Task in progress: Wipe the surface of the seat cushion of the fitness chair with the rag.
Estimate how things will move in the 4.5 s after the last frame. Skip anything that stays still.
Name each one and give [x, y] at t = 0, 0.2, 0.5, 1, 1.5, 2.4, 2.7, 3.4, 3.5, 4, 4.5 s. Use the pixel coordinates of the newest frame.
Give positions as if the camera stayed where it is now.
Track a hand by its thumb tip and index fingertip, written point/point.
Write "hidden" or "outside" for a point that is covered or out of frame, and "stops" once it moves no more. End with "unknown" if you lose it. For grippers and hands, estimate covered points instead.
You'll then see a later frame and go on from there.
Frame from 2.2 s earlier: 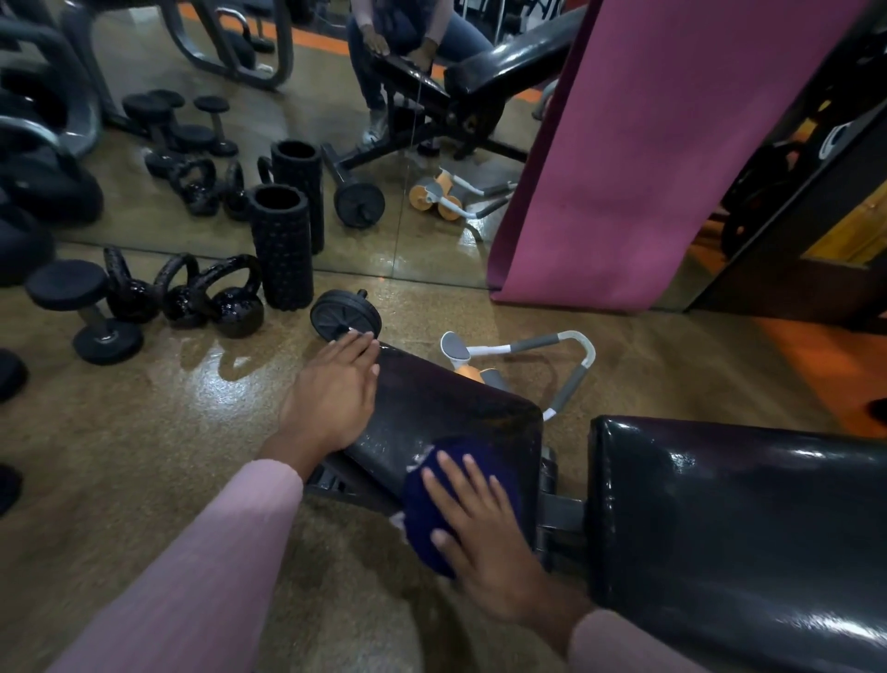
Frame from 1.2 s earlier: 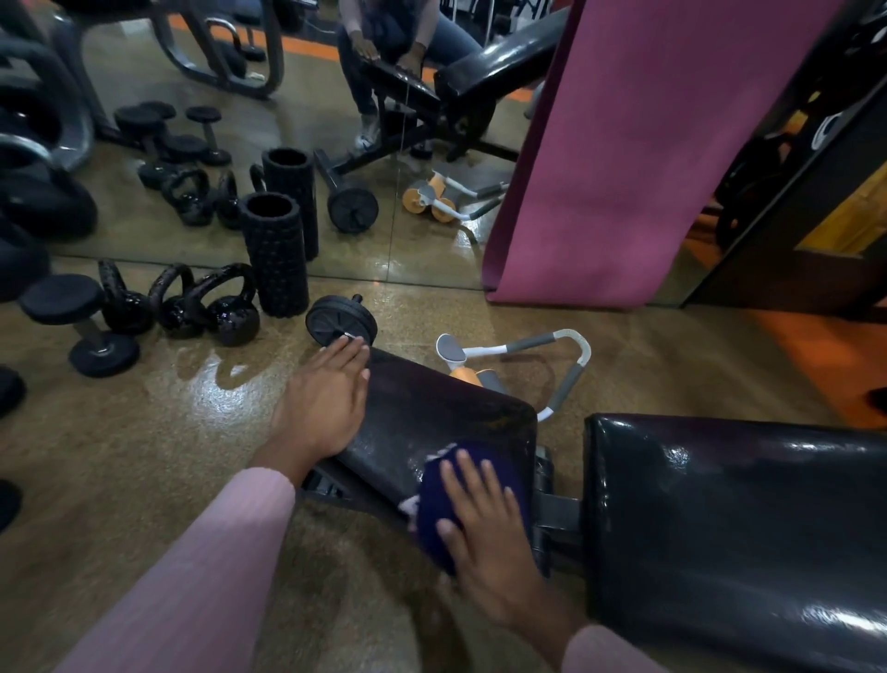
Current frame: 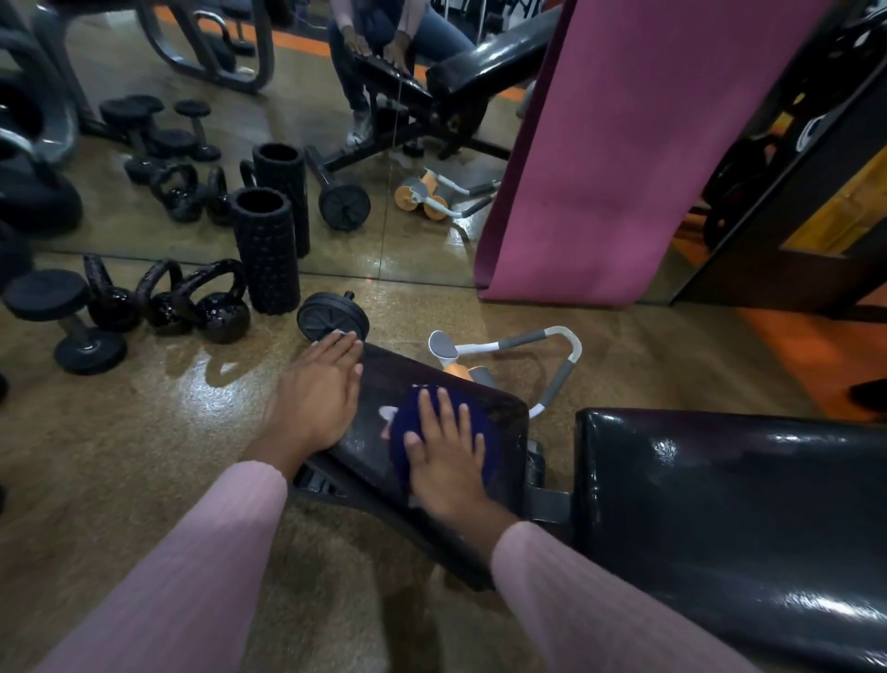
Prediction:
dark blue rag: [441, 441] [393, 463] [416, 431] [389, 431] [389, 452] [336, 394] [396, 400] [355, 391] [378, 431] [355, 410] [365, 403]
left hand: [358, 365]/[355, 343] [360, 366]/[356, 339] [373, 373]/[364, 338] [405, 410]/[409, 364] [436, 437]/[412, 377] [378, 369]/[342, 326] [436, 377]/[407, 334] [395, 367]/[363, 327] [427, 403]/[399, 353] [403, 391]/[380, 344] [413, 385]/[394, 342]
right hand: [409, 429]/[420, 386] [365, 485]/[358, 426] [386, 424]/[392, 377] [468, 443]/[475, 408] [473, 454]/[494, 419] [504, 456]/[526, 425] [504, 454]/[523, 424] [501, 455]/[520, 422] [500, 455]/[519, 422] [495, 455]/[511, 421] [493, 453]/[506, 422]

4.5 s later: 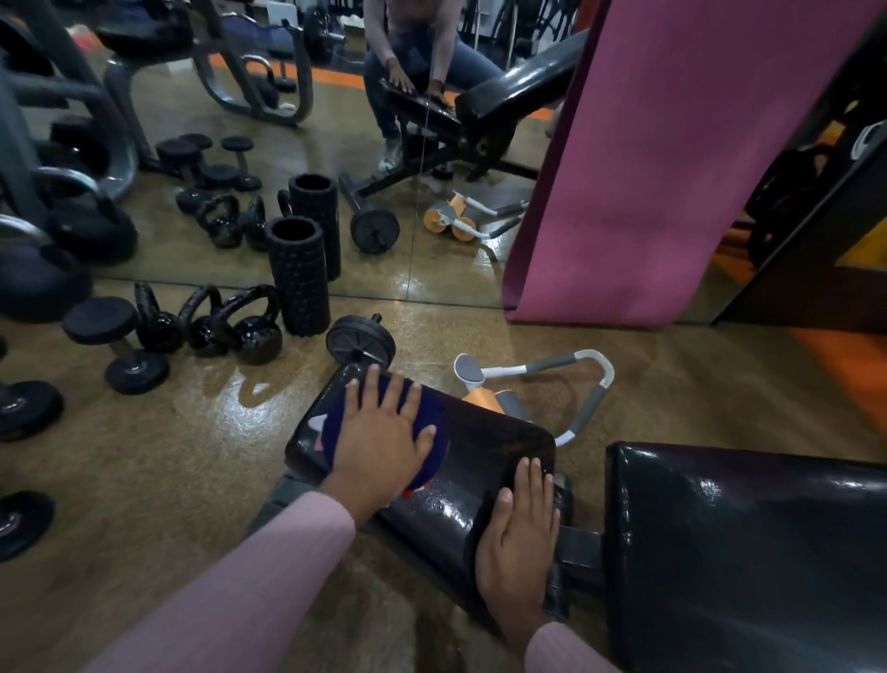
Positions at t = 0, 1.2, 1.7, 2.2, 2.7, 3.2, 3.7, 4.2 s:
dark blue rag: [384, 436] [391, 418] [378, 415] [388, 441] [382, 430] [400, 447] [387, 452] [396, 444]
left hand: [433, 418]/[415, 373] [434, 401]/[410, 365] [418, 396]/[396, 363] [432, 419]/[410, 376] [428, 409]/[406, 368] [445, 427]/[423, 379] [433, 430]/[412, 379] [441, 427]/[423, 377]

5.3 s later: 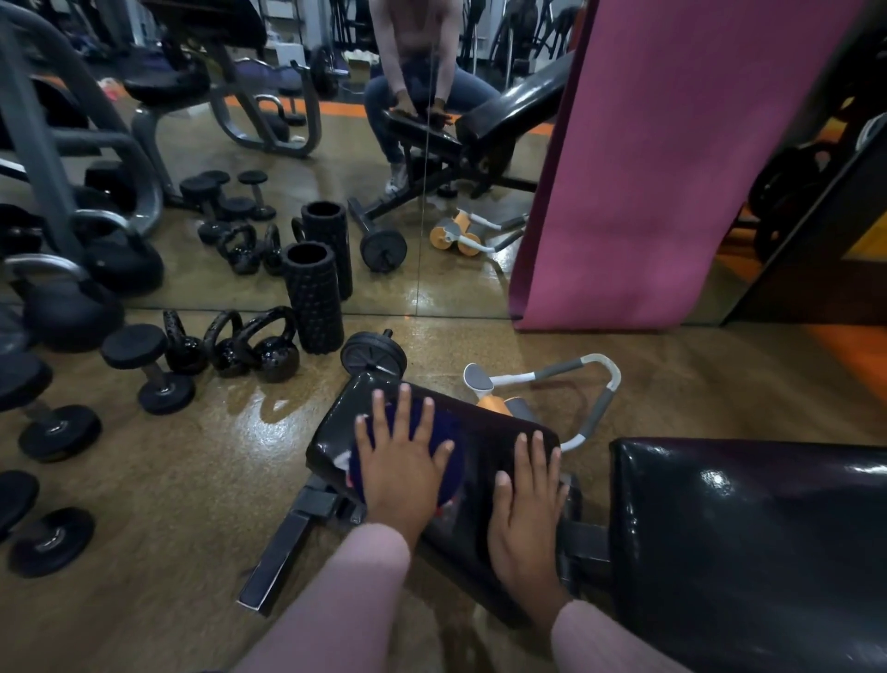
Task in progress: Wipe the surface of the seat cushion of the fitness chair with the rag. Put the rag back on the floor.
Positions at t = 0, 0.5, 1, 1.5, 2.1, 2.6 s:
dark blue rag: [405, 457] [384, 474] [468, 528] outside outside outside
left hand: [449, 435]/[426, 388] [419, 458]/[380, 416] [429, 499]/[423, 471] outside outside outside
right hand: [508, 471]/[525, 432] [423, 475]/[406, 439] [478, 540]/[474, 501] outside outside outside

